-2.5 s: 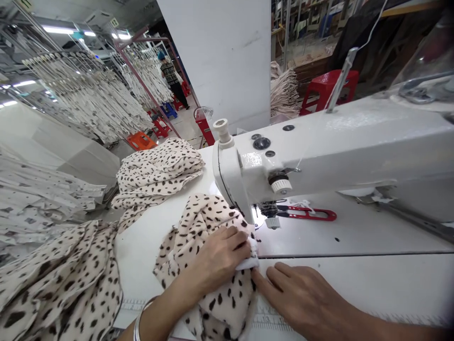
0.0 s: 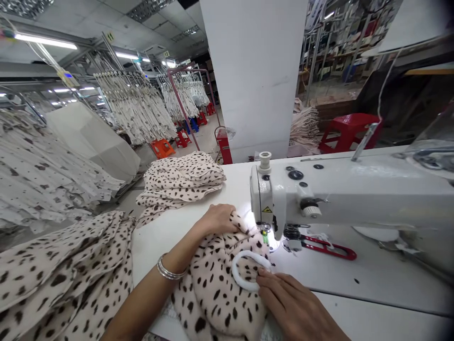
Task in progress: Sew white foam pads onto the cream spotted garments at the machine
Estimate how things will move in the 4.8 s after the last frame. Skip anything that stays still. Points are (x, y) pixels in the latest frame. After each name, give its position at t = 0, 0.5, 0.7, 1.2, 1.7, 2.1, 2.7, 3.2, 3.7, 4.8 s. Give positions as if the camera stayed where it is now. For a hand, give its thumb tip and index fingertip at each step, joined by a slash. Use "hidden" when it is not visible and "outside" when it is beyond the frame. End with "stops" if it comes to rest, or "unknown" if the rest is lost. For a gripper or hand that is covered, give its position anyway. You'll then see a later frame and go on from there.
cream spotted garment: (220, 275) (222, 281) (221, 281) (221, 276) (217, 280) (219, 278) (224, 268) (225, 257) (222, 264) (226, 260)
white-rimmed round pad: (251, 271) (251, 273) (250, 273) (255, 273) (253, 279) (254, 278) (258, 263) (257, 252) (255, 254) (260, 252)
left hand: (241, 231)/(232, 220) (236, 216)/(228, 215) (229, 210)/(227, 210) (259, 266)/(265, 268) (253, 266)/(259, 262) (253, 266)/(260, 262) (255, 250)/(261, 239) (256, 239)/(259, 238) (254, 250)/(261, 253) (255, 248)/(264, 247)
right hand: (273, 297)/(255, 292) (275, 296)/(256, 294) (277, 299)/(254, 295) (275, 296)/(257, 296) (274, 305)/(256, 301) (277, 305)/(257, 301) (278, 283)/(262, 283) (281, 273)/(261, 268) (275, 279)/(260, 272) (282, 276)/(268, 269)

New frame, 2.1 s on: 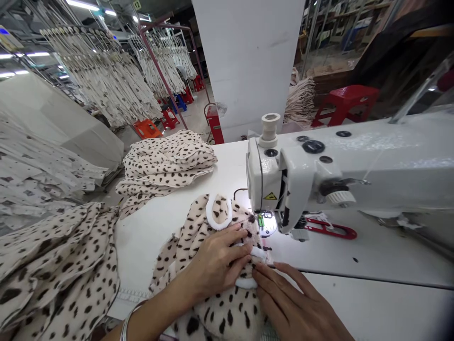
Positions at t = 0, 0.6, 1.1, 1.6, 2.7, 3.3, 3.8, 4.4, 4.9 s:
cream spotted garment: (211, 272) (216, 260) (217, 247) (214, 255) (219, 250) stops
white-rimmed round pad: (250, 268) (254, 251) (253, 238) (250, 241) (256, 238) (253, 233) (253, 232) (252, 231) (257, 229)
left hand: (249, 255)/(255, 249) (250, 237)/(257, 224) (251, 225)/(254, 224) (249, 238)/(256, 239) (251, 234)/(260, 232) (245, 228)/(253, 229) (245, 228)/(255, 230) (242, 227)/(253, 229) (253, 238)/(263, 237)
right hand: (276, 299)/(253, 291) (277, 273)/(259, 272) (279, 260)/(257, 255) (272, 267)/(256, 259) (280, 263)/(264, 255) (279, 252)/(263, 247) (276, 256)/(261, 254) (275, 257)/(260, 251) (277, 299)/(259, 282)

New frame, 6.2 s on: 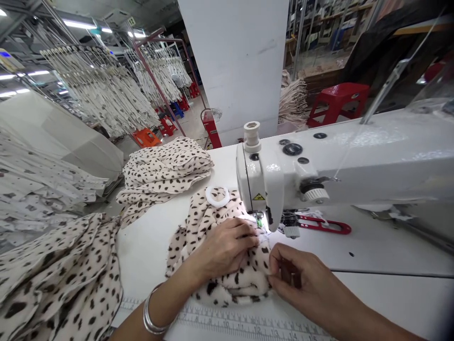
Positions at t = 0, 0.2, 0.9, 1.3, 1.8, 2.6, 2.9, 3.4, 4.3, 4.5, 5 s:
cream spotted garment: (219, 248) (220, 254) (221, 252) (218, 255) (217, 254) (217, 251) (217, 245) (217, 244) (216, 238) stops
white-rimmed round pad: (253, 227) (252, 228) (252, 227) (248, 228) (247, 228) (247, 226) (245, 221) (245, 222) (241, 213) (239, 212) (239, 209)
red thread snips: (322, 224) (322, 224) (321, 224) (315, 217) (281, 234) (278, 234) (282, 233) (282, 233) (335, 223) stops
left hand: (252, 243)/(262, 244) (250, 242)/(263, 242) (249, 242)/(263, 242) (248, 242)/(260, 242) (248, 240)/(260, 243) (244, 234)/(257, 241) (243, 231)/(254, 237) (244, 231)/(255, 236) (243, 226)/(256, 230) (244, 225)/(256, 229) (241, 222)/(253, 228)
right hand: (279, 278)/(278, 280) (304, 279)/(291, 285) (329, 222)/(321, 212) (337, 224)/(321, 216) (289, 238)/(306, 251) (284, 235)/(305, 252) (284, 231)/(302, 248) (281, 232)/(307, 250) (297, 240)/(277, 230) (273, 271)/(250, 257) (276, 266)/(251, 254)

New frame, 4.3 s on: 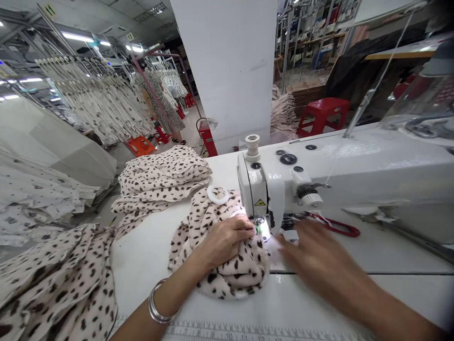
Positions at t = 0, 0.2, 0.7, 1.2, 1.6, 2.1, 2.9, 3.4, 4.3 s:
cream spotted garment: (217, 246) (215, 245) (215, 244) (216, 244) (215, 244) (204, 276) (206, 307) outside hidden
white-rimmed round pad: (240, 220) (238, 218) (239, 216) (239, 215) (238, 215) (235, 238) (225, 266) (230, 268) hidden
left hand: (244, 233)/(256, 236) (244, 231)/(256, 235) (241, 229)/(253, 234) (241, 228)/(252, 233) (243, 229)/(253, 233) (235, 259)/(250, 252) (203, 230)/(202, 218) (161, 254)/(191, 215) unknown
right hand: (295, 244)/(277, 235) (275, 276)/(252, 264) (277, 271)/(252, 260) (279, 272)/(256, 261) (282, 273)/(254, 264) (271, 290)/(257, 299) (235, 266)/(236, 250) (244, 326)/(220, 305) outside/(256, 297)

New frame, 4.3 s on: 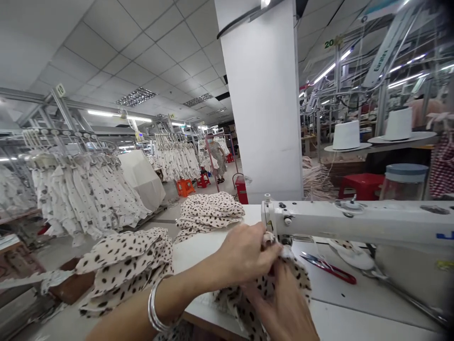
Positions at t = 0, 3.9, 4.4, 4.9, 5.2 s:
cream spotted garment: hidden (212, 189) (265, 300) (280, 321) (281, 318)
left hand: (274, 246)/(263, 248) (204, 172)/(204, 175) (262, 247)/(261, 251) outside/(270, 319) (278, 335)/(282, 304)

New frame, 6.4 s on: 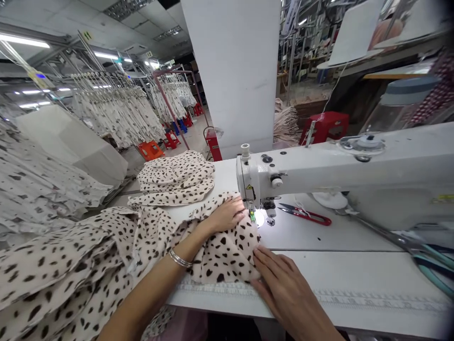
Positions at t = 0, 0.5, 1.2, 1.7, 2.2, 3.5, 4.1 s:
white-rimmed round pad: (328, 200) (321, 202) (272, 244) (255, 234) (256, 237) (265, 241) (268, 253)
white round pad: hidden hidden (321, 203) (316, 203) (319, 212) (267, 241) (264, 250)
left hand: (245, 214)/(243, 220) (219, 193)/(224, 190) (261, 232)/(267, 235) (266, 247)/(268, 239) (260, 229)/(268, 230) (267, 250)/(272, 222) (269, 260)/(269, 231)
right hand: (258, 275)/(251, 257) (306, 204)/(303, 202) (295, 250)/(271, 244) (313, 203)/(319, 196) (319, 207)/(324, 210) (275, 246)/(281, 237) (274, 248)/(269, 248)

